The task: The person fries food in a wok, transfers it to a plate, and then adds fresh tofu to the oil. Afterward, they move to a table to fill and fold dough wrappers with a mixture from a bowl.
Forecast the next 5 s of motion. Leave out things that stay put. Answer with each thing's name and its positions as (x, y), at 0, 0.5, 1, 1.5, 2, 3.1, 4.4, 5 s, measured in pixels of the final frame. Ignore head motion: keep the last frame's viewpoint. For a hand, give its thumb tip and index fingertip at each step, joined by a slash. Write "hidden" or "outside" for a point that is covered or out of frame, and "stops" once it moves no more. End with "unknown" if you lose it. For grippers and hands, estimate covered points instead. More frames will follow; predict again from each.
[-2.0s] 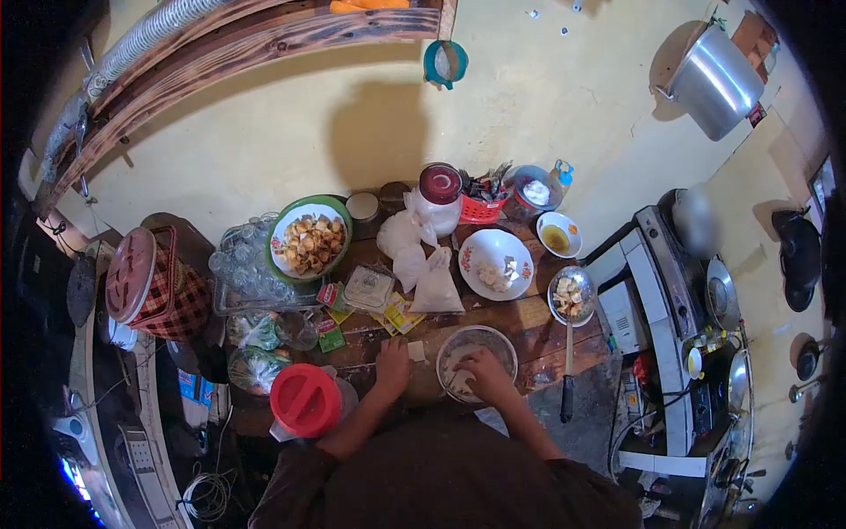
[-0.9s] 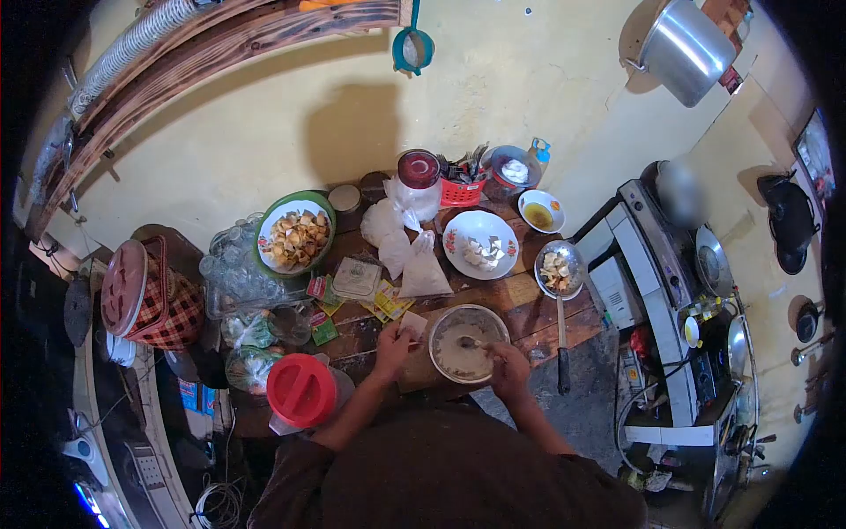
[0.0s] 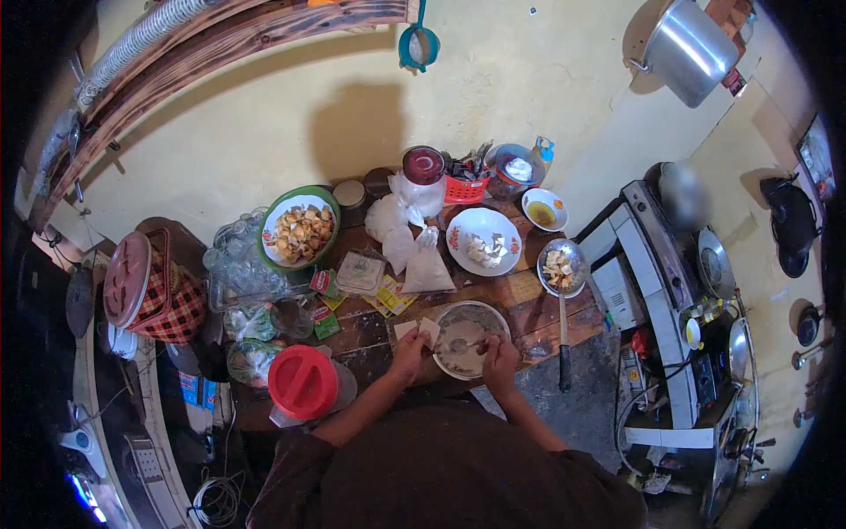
metal spoon: (469, 345) (454, 357) (466, 343) (479, 344) (468, 341) (463, 346) (478, 335) (486, 327)
square dough wrapper: (428, 331) (433, 335) (426, 333) (426, 333) (430, 334) (426, 332) (447, 349) (440, 340)
left hand: (425, 332)/(432, 332) (429, 338)/(433, 341) (424, 336)/(429, 336) (422, 334)/(429, 333) (423, 334)/(432, 334) (422, 333)/(429, 332) (430, 349)/(446, 332) (424, 344)/(428, 326)
right hand: (491, 336)/(484, 342) (468, 349)/(467, 353) (486, 333)/(481, 340) (498, 331)/(487, 337) (485, 332)/(480, 337) (490, 331)/(482, 338) (500, 322)/(495, 326) (512, 322)/(507, 325)

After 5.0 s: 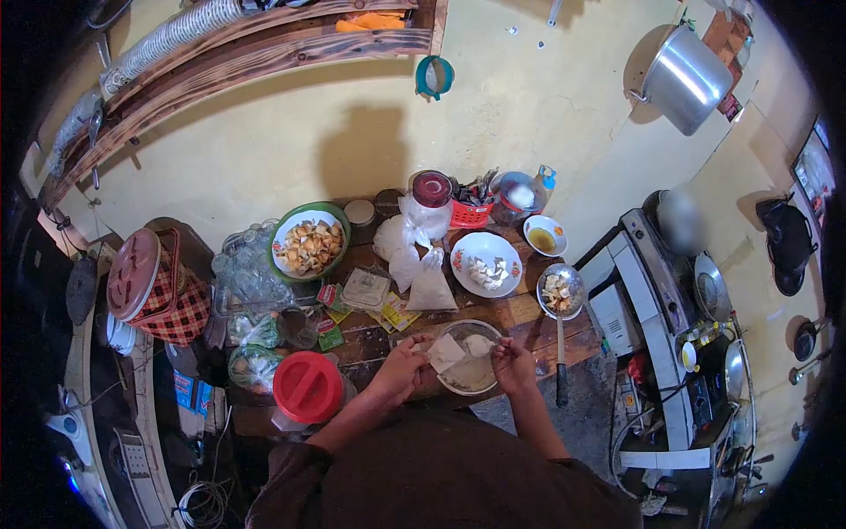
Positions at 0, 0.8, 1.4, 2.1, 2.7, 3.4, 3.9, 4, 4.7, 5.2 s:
metal spoon: (486, 345) (452, 383) stops
square dough wrapper: (444, 352) (436, 348) (448, 356) (451, 357) (449, 354) (448, 342) (448, 328) (471, 302) (471, 262) hidden
left hand: (429, 354)/(433, 338) (418, 344)/(415, 324) (426, 353)/(427, 332) (435, 364)/(439, 356) (440, 359)/(435, 353) (442, 346)/(433, 336) (434, 338)/(429, 328) (429, 336)/(424, 326) (408, 355)/(404, 342) (408, 353)/(404, 338)
right hand: (512, 339)/(508, 341) (457, 384)/(457, 370) (466, 366)/(466, 357) (465, 366)/(466, 357) (457, 361)/(467, 352) (456, 349)/(466, 344) (457, 329)/(464, 322) (469, 303)/(475, 297) (472, 259)/(474, 256) (470, 360)/(466, 350)

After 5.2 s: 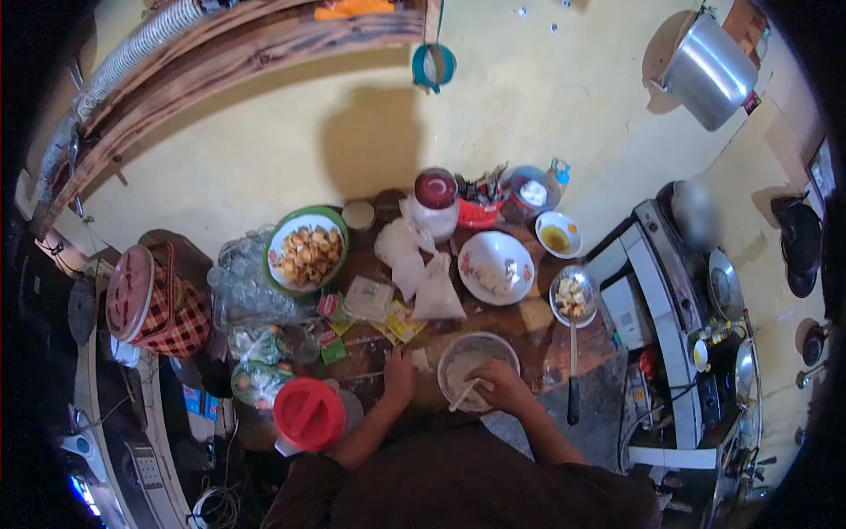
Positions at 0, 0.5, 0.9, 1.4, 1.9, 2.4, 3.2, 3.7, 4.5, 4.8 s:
metal spoon: (463, 395) (461, 388) (500, 362) (470, 372) (473, 379) (470, 370) (495, 358) (484, 360) (506, 344) (479, 370)
square dough wrapper: (419, 358) (419, 363) (434, 366) (443, 366) (442, 364) (441, 366) (461, 367) (463, 373) (447, 350) (439, 340)
left hand: (413, 368)/(409, 353) (410, 362)/(407, 356) (430, 363)/(436, 364) (436, 364)/(442, 364) (435, 361)/(442, 361) (432, 363)/(439, 363) (446, 370)/(448, 351) (447, 376)/(453, 359) (434, 361)/(435, 344) (423, 348)/(425, 336)
right hand: (478, 382)/(474, 372) (465, 400)/(461, 389) (509, 369)/(509, 365) (477, 378)/(477, 376) (491, 370)/(483, 377) (481, 364)/(481, 370) (543, 350)/(534, 350) (521, 349)/(516, 348) (542, 335)/(536, 337) (482, 369)/(482, 362)

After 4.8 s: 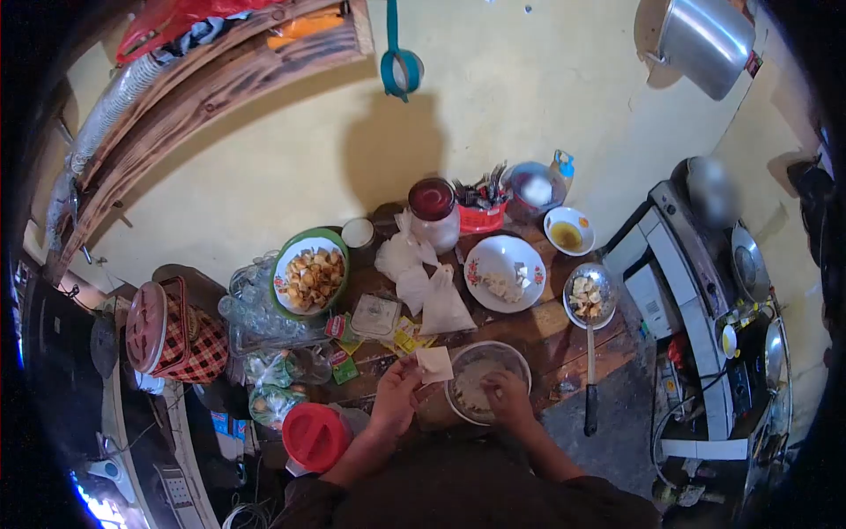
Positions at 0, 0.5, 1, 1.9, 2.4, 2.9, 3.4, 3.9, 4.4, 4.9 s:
metal spoon: (486, 386) (472, 414) stops
square dough wrapper: (434, 364) (455, 365) (462, 384) (445, 421) (430, 432) (429, 435) (430, 428) (448, 386) (503, 271) (493, 266)
left hand: (420, 370)/(423, 358) (438, 362)/(438, 350) (445, 372)/(446, 342) (421, 422)/(420, 414) (406, 437)/(408, 429) (419, 442)/(413, 434) (420, 434)/(391, 416) (443, 395)/(427, 372) (432, 380)/(428, 367) (424, 379)/(425, 369)
right hand: (489, 385)/(489, 378) (484, 380)/(479, 362) (485, 378)/(481, 371) (466, 434)/(469, 432) (456, 448)/(454, 439) (444, 445)/(452, 437) (446, 431)/(456, 422) (458, 392)/(463, 377) (500, 273)/(506, 267) (491, 265)/(492, 260)

